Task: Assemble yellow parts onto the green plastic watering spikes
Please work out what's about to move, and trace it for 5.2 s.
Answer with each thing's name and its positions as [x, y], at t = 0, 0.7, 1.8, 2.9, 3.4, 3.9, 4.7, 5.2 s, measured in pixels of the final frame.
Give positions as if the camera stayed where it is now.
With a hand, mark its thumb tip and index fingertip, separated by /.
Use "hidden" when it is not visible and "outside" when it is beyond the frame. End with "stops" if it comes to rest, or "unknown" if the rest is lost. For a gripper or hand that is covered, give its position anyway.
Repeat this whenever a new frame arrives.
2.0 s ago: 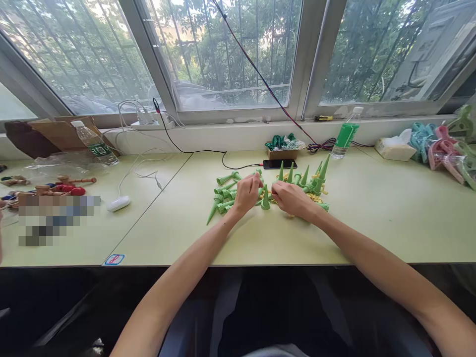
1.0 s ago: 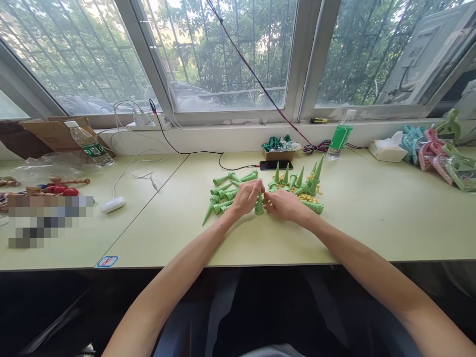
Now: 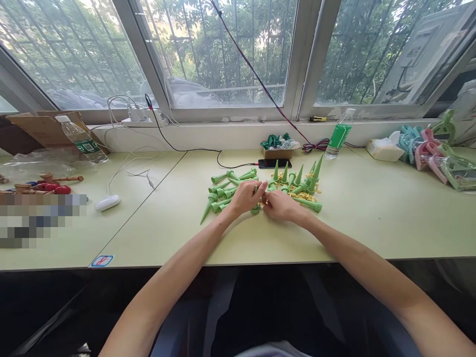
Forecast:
green plastic watering spike: [255, 201] [255, 193] [252, 186] stops
left hand: [267, 183]/[257, 198] [259, 174]/[256, 194] [251, 170]/[255, 187] [249, 166]/[255, 187] [249, 167]/[257, 188] [249, 167]/[255, 188] [252, 169]/[256, 189] [253, 171]/[256, 192]
right hand: [269, 206]/[265, 208] [265, 197]/[258, 198] [261, 191]/[256, 192] [261, 190]/[258, 195] [261, 190]/[259, 194] [261, 190]/[261, 196] stops

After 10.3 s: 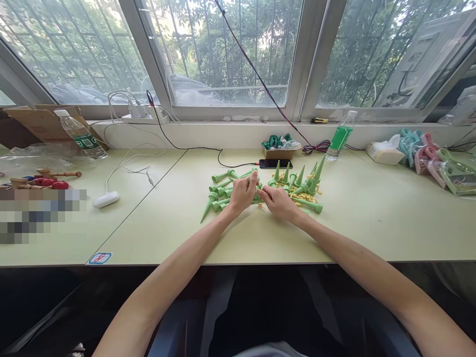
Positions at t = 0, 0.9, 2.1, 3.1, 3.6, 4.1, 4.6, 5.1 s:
left hand: [257, 172]/[258, 190] [262, 176]/[258, 192] [270, 187]/[271, 184] [271, 194]/[270, 191] [274, 190]/[272, 187] [273, 185]/[270, 186] [273, 184]/[267, 180] [273, 184]/[266, 178]
right hand: [258, 191]/[268, 201] [260, 186]/[268, 203] [268, 179]/[272, 197] [268, 180]/[274, 195] [269, 180]/[276, 192] stops

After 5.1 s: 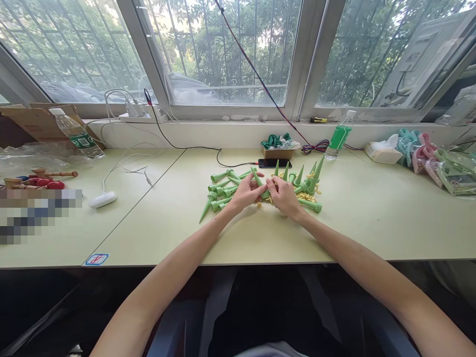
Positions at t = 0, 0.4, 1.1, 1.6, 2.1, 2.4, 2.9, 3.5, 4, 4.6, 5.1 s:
left hand: [272, 183]/[265, 178] [272, 184]/[265, 178] [271, 182]/[262, 178] [270, 185]/[263, 179] [267, 188]/[265, 178] [267, 190]/[268, 180] [267, 192]/[269, 182] [267, 190]/[269, 181] [265, 186]/[264, 179] [264, 191]/[264, 180] [265, 192]/[265, 180]

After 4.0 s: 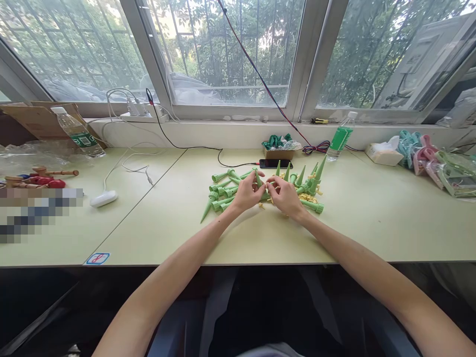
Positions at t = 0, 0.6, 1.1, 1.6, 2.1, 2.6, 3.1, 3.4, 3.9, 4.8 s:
right hand: [267, 184]/[265, 186] [268, 186]/[267, 189] [268, 186]/[267, 191] [268, 185]/[268, 192] [268, 185]/[269, 193] stops

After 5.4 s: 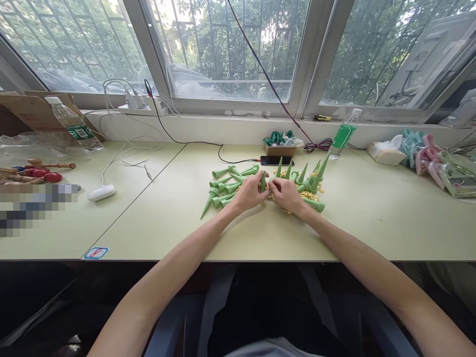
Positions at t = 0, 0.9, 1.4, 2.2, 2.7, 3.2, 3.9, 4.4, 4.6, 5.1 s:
green plastic watering spike: [263, 182] [264, 182] [264, 181] [256, 177] [254, 176] [254, 178] [255, 181] [258, 187] stops
left hand: [268, 188]/[269, 181] [268, 189]/[270, 180] [269, 188]/[271, 180] [262, 181]/[262, 175] [261, 173]/[260, 176] [260, 172]/[258, 178] [263, 172]/[257, 181] [261, 171]/[259, 181] [261, 170]/[260, 181] [263, 167]/[262, 181]
right hand: [268, 183]/[272, 192] [269, 182]/[277, 192] [269, 180]/[276, 192] [264, 189]/[264, 187] [263, 188]/[263, 188] [261, 188]/[261, 190] [261, 187]/[263, 191] [262, 187]/[264, 192] [263, 186]/[266, 192] [264, 185]/[269, 193]

